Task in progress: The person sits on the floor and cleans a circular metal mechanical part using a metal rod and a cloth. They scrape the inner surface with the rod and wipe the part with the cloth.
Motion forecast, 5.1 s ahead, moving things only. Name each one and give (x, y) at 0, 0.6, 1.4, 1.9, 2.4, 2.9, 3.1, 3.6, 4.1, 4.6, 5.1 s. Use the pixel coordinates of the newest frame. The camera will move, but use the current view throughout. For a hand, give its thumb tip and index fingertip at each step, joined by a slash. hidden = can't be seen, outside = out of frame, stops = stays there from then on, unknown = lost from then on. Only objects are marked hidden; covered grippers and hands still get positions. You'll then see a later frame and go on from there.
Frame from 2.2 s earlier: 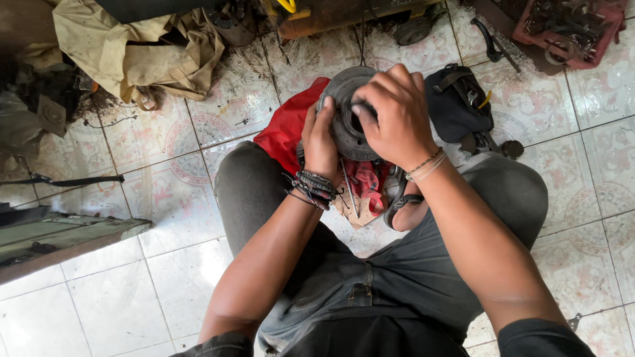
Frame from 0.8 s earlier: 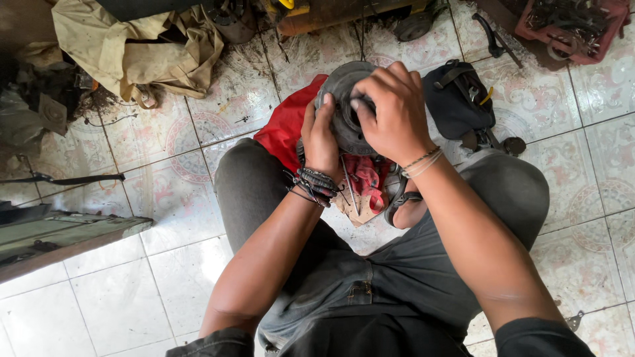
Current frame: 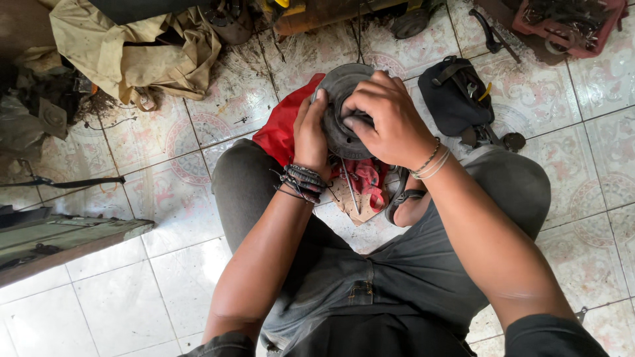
round grey metal cylinder head: (351, 111) (352, 112) (364, 109) (356, 107) (355, 109) (356, 103) (358, 104) (349, 104) (352, 106) (348, 115) (352, 112)
right hand: (346, 120)/(346, 117) (345, 120)/(345, 118) (359, 102)/(360, 94) (349, 99)/(348, 93) (351, 105)/(352, 98) (373, 76)/(377, 72) (356, 97)/(359, 90) (344, 108)/(345, 103) (351, 102)/(352, 94) (345, 127)/(345, 122) (343, 116)/(342, 112)

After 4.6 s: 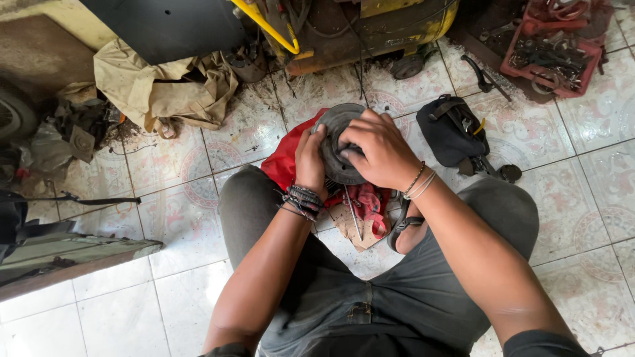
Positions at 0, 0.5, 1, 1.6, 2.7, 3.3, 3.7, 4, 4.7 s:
round grey metal cylinder head: (348, 144) (351, 140) (345, 132) (357, 141) (316, 135) (335, 113) (330, 134) (327, 129) (362, 105)
long thin metal rod: (353, 212) (353, 212) (353, 212) (353, 212) (353, 212) (353, 212) (348, 173) (378, 166) (426, 132)
left hand: (322, 130)/(326, 128) (321, 126)/(327, 126) (309, 121)/(328, 120) (321, 130)/(329, 125) (277, 129)/(297, 125) (297, 109)/(313, 107) (304, 127)/(309, 125) (298, 125)/(314, 124) (310, 95)/(332, 89)
right hand: (344, 153)/(344, 148) (342, 143)/(341, 140) (406, 107)/(394, 107) (380, 91)/(389, 71) (350, 173)/(358, 183) (337, 187)/(342, 180) (356, 158)/(358, 162) (395, 140)/(395, 135) (364, 121)/(351, 120)

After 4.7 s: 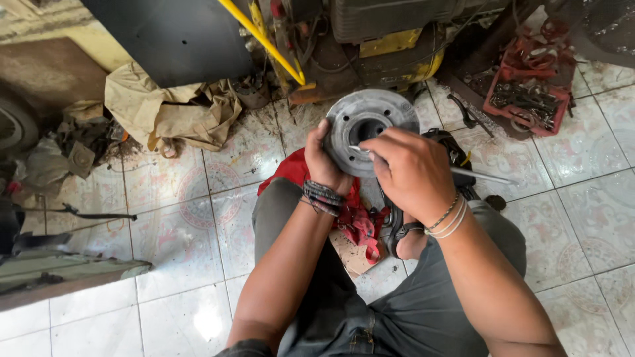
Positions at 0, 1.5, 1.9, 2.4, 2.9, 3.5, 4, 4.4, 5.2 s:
round grey metal cylinder head: (371, 133) (356, 135) (356, 135) (356, 135) (355, 137) (350, 134) (352, 135) stops
long thin metal rod: (435, 166) (414, 183) (417, 183) (417, 184) (427, 186) (422, 184) (426, 186) (429, 182) (431, 186)
left hand: (322, 121)/(343, 116) (304, 139)/(323, 128) (306, 138)/(323, 130) (308, 140)/(325, 128) (307, 140)/(324, 130) (303, 137)/(318, 127) (306, 137)/(323, 127) (308, 138)/(320, 133) (310, 138)/(326, 130)
right hand: (376, 152)/(363, 150) (361, 161)/(342, 151) (363, 161)/(344, 152) (363, 163)/(345, 151) (367, 170)/(348, 158) (369, 170)/(348, 152) (369, 169)/(352, 154) (374, 164)/(354, 152) (373, 169)/(356, 159)

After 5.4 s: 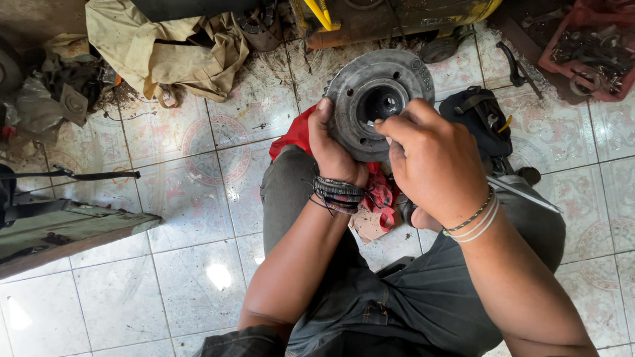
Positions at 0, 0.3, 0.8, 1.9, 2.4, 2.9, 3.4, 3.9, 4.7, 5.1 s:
long thin metal rod: (465, 168) (471, 169) (470, 168) (478, 158) (473, 158) (463, 158) (472, 159) (470, 159) (464, 161) (459, 160)
left hand: (325, 102)/(348, 93) (329, 103)/(335, 104) (329, 104)/(338, 103) (330, 103)/(352, 94) (331, 101)/(354, 93) (329, 102)/(353, 90) (332, 101)/(355, 94) (330, 97)/(345, 93) (329, 97)/(339, 93) (324, 98)/(340, 91)
right hand: (399, 143)/(379, 128) (400, 146)/(382, 131) (398, 146)/(381, 132) (403, 143)/(383, 134) (400, 139)/(382, 132) (394, 137)/(377, 126) (399, 134)/(383, 128) (396, 135)/(384, 136) (389, 135)/(379, 133) (386, 133)/(376, 130)

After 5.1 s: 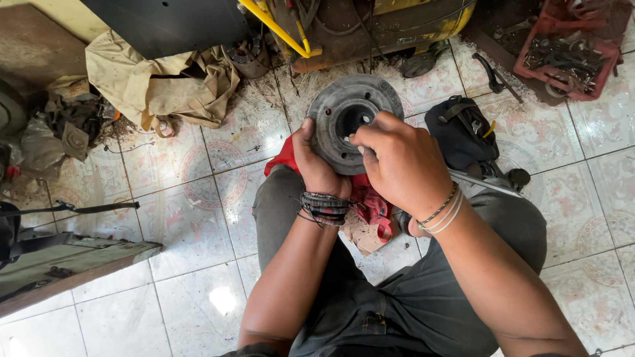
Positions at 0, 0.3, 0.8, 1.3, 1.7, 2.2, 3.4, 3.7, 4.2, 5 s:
left hand: (309, 119)/(323, 112) (309, 120)/(327, 110) (309, 117)/(327, 110) (307, 119)/(330, 110) (312, 117)/(334, 110) (315, 115)/(329, 111) (317, 116)/(333, 112) (320, 119)/(330, 114) (318, 116)/(331, 112) (314, 115)/(336, 109)

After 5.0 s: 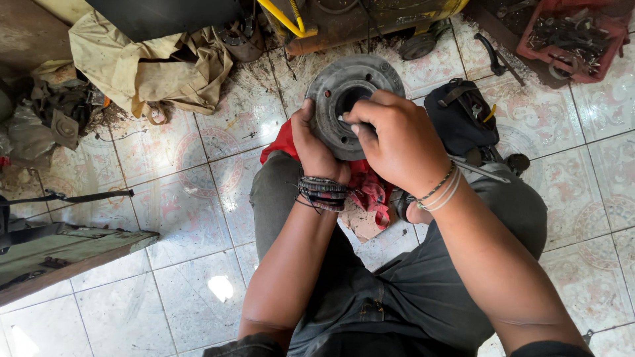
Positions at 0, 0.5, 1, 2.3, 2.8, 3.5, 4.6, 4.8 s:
round grey metal cylinder head: (354, 106) (352, 105) (352, 107) (419, 177) (403, 181) stops
long thin metal rod: (425, 151) (426, 149) (426, 152) (503, 218) (493, 245) (503, 244) (512, 229) (512, 226)
left hand: (307, 99)/(330, 91) (306, 101)/(328, 93) (305, 100)/(329, 93) (369, 171)/(386, 127) (362, 144)/(381, 133) (360, 142)/(376, 131) stops
right hand: (357, 123)/(351, 124) (358, 121)/(351, 123) (358, 123)/(352, 124) (461, 182)/(458, 167) (420, 218)/(407, 212) (416, 213)/(407, 213) (418, 212)/(407, 203) (416, 208)/(407, 199)

